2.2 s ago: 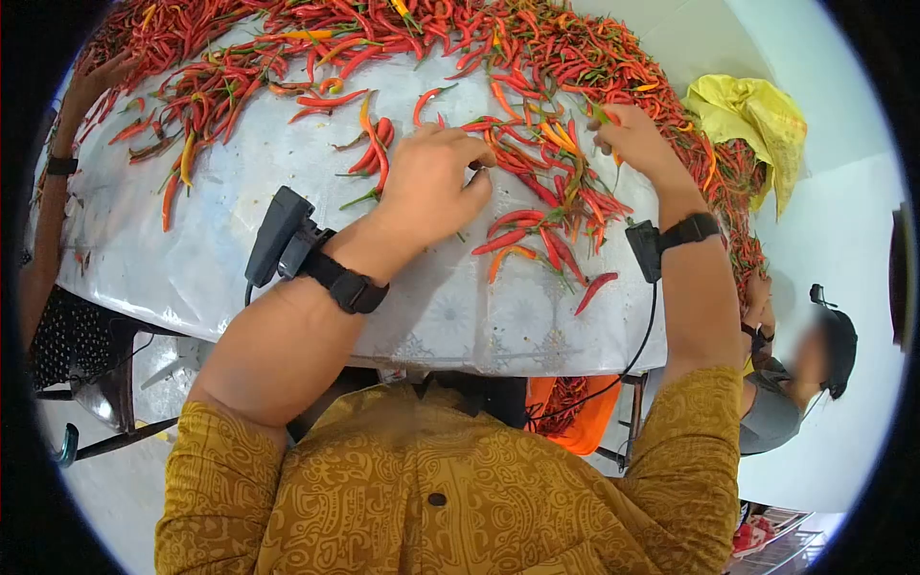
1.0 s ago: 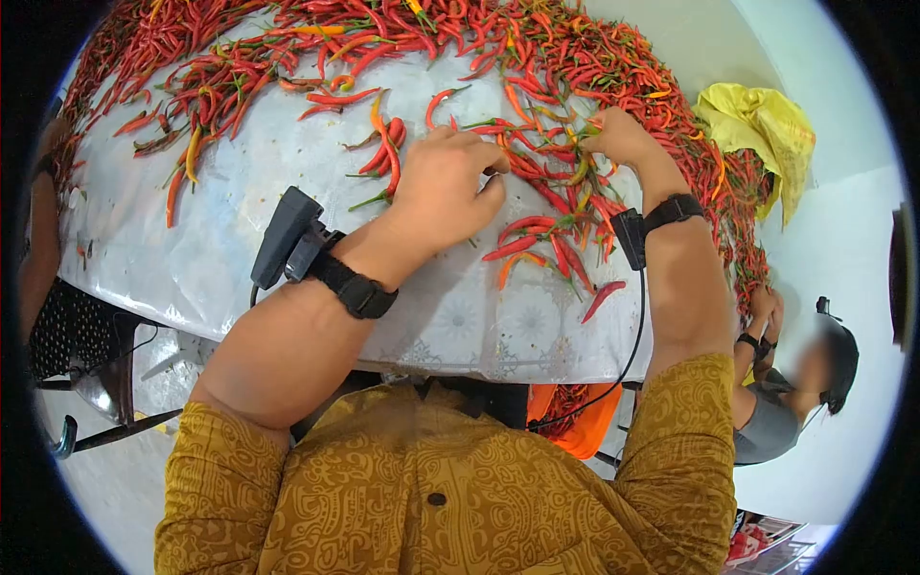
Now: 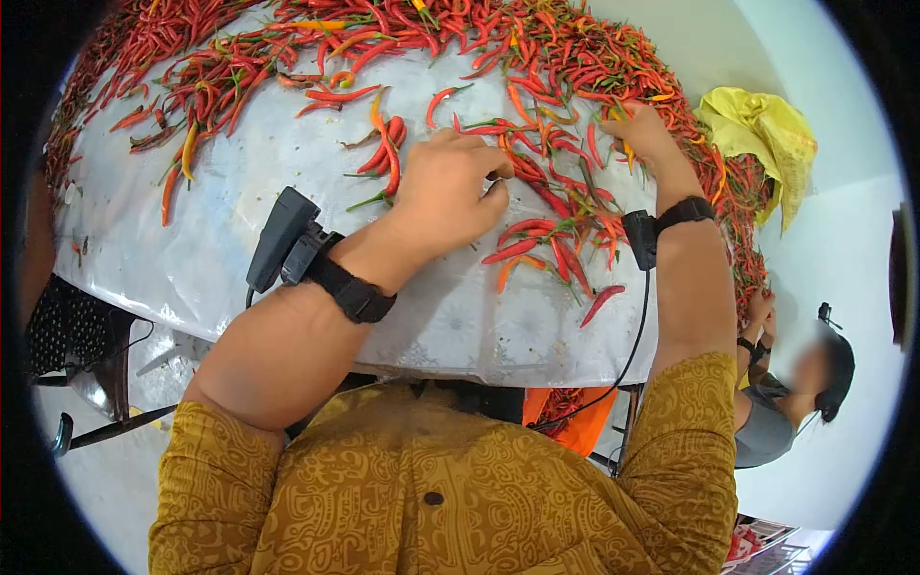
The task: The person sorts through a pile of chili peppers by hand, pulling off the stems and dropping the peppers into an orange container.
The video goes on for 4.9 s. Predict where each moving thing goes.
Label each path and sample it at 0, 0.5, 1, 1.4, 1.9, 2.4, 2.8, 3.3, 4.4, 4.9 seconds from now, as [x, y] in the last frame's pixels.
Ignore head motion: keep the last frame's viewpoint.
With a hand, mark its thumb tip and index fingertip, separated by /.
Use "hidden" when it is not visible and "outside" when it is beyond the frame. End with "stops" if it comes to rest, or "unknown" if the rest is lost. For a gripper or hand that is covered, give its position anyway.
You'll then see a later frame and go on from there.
bunch of chili peppers: [618, 118] [594, 102] [586, 124] [616, 153] [635, 179] [599, 177] [540, 251] [594, 223] [530, 213] [613, 170]
right hand: [600, 119]/[605, 117] [586, 125]/[579, 104] [578, 147]/[577, 130] [602, 180]/[605, 166] [626, 203]/[618, 183] [591, 195]/[589, 172] [539, 262]/[535, 244] [589, 238]/[592, 224] [556, 217]/[546, 206] [593, 191]/[590, 167]

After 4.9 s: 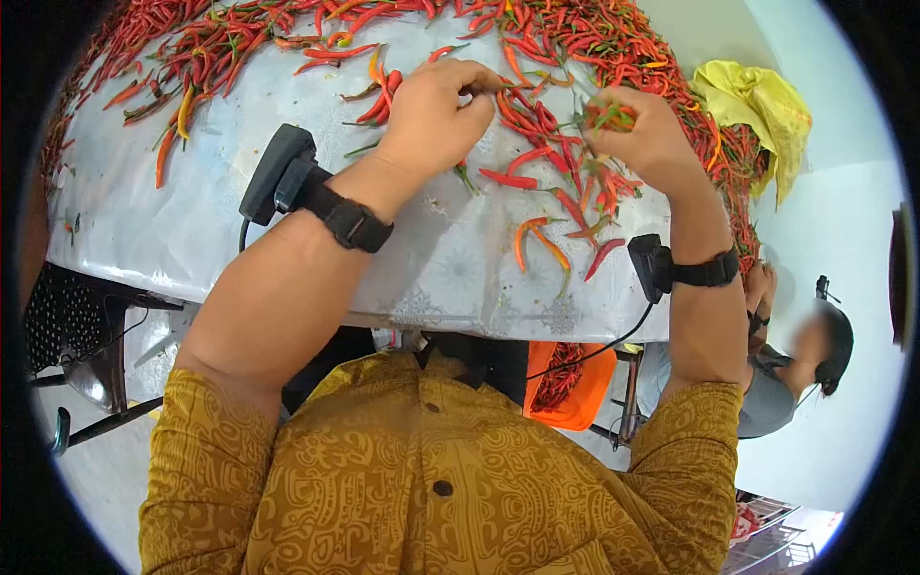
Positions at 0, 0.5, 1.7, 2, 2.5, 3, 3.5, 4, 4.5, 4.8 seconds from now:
bunch of chili peppers: [611, 118] [524, 122] [561, 82] [530, 90] [578, 101] [687, 201] [665, 363] hidden hidden hidden
bunch of red chili peppers: hidden hidden hidden hidden hidden hidden hidden hidden [611, 176] [604, 144]
left hand: [486, 100]/[492, 82] [484, 100]/[493, 81] [481, 98]/[490, 82] [481, 96]/[490, 80] [482, 98]/[491, 82] [470, 93]/[479, 78] [471, 91]/[479, 79] [497, 133]/[510, 115] [496, 181]/[510, 167] [500, 172]/[509, 157]
right hand: [592, 137]/[588, 115] [539, 127]/[530, 114] [554, 103]/[553, 80] [529, 111]/[530, 93] [573, 128]/[566, 101] [681, 184]/[686, 164] [652, 367]/[656, 360] [688, 274]/[689, 269] [614, 186]/[615, 177] [601, 160]/[599, 145]

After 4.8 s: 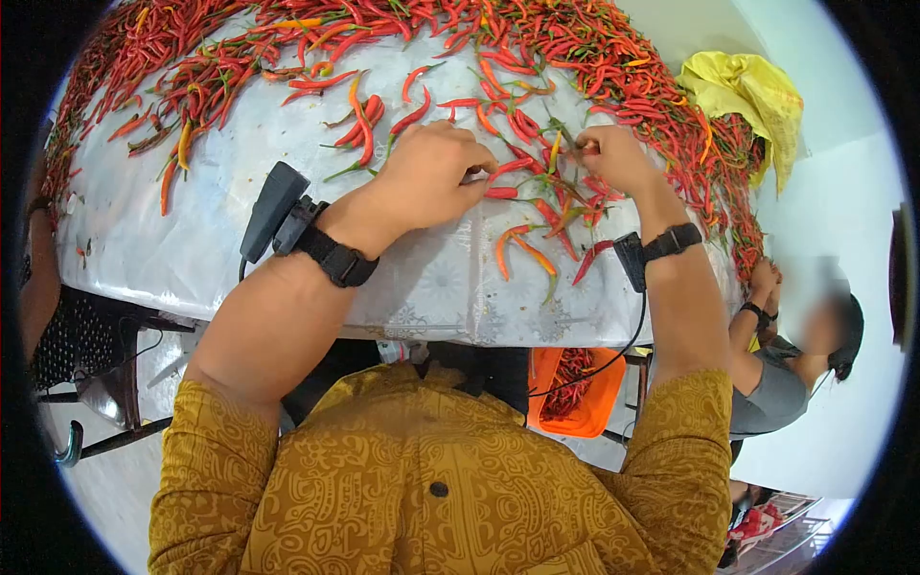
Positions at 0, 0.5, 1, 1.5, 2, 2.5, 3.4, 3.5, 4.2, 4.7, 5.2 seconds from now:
bunch of red chili peppers: [586, 147] [640, 149] [596, 172] [596, 202] [641, 208] [603, 215] [575, 170] [573, 178] [578, 120] [607, 171] [596, 148]
left hand: [477, 184]/[486, 169] [478, 179]/[486, 162] [476, 175]/[484, 159] [475, 172]/[485, 156] [475, 174]/[483, 157] [474, 172]/[483, 157] [476, 169]/[483, 154] stops
right hand: [585, 163]/[582, 148] [635, 167]/[641, 159] [606, 185]/[603, 171] [608, 213]/[601, 195] [637, 223]/[638, 209] [606, 234]/[608, 221] [574, 184]/[554, 161] [577, 197]/[553, 174] [577, 142]/[589, 132] [607, 201]/[596, 184] [591, 170]/[593, 162]

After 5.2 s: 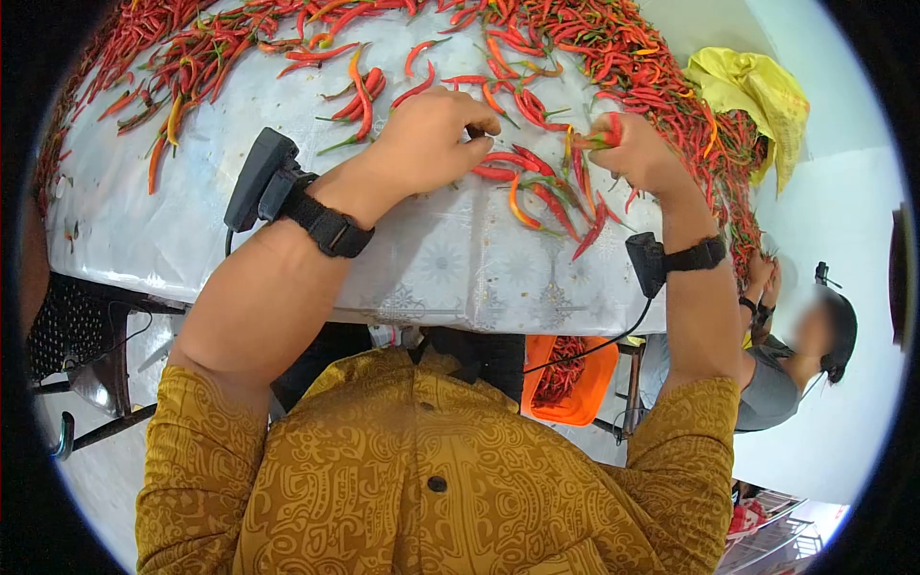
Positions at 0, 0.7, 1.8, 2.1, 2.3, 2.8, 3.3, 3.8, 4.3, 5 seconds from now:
bunch of red chili peppers: [604, 134] [571, 116] [532, 139] [508, 161] [500, 165] [674, 303] hidden hidden hidden hidden
loose red and orange chilies: [556, 208] [556, 208] [556, 208] [556, 208] [556, 208] [556, 208] [556, 208] [513, 193] [544, 128] hidden
small cluster of red and orange chilies: [362, 96] [362, 96] [362, 96] [362, 96] [362, 96] [362, 96] [362, 96] [362, 96] [362, 96] [275, 78]
left hand: [483, 142]/[490, 128] [479, 124]/[490, 111] [471, 107]/[483, 92] [467, 96]/[478, 78] [466, 93]/[478, 76] [468, 103]/[481, 86] [471, 121]/[488, 106] [499, 175]/[510, 143] [518, 216]/[537, 188] [240, 100]/[250, 66]
right hand: [598, 156]/[600, 148] [567, 137]/[571, 124] [532, 161]/[534, 144] [517, 179]/[514, 160] [507, 176]/[506, 157] [666, 319]/[666, 309] [663, 344]/[672, 331] [534, 217]/[524, 161] [585, 156]/[587, 122] [331, 110]/[295, 79]

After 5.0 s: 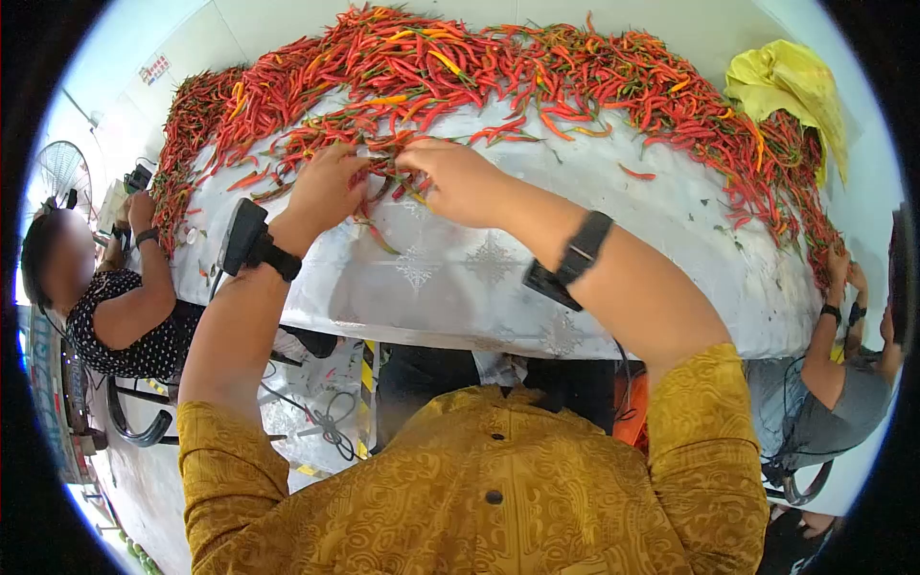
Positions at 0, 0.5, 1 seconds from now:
small heap of chili peppers: [309, 149] [308, 148] [272, 182]
left hand: [360, 185]/[364, 160] [445, 156]/[453, 134] [332, 167]/[328, 147]
right hand: [431, 191]/[401, 171] [649, 311]/[641, 281] [661, 312]/[656, 287]

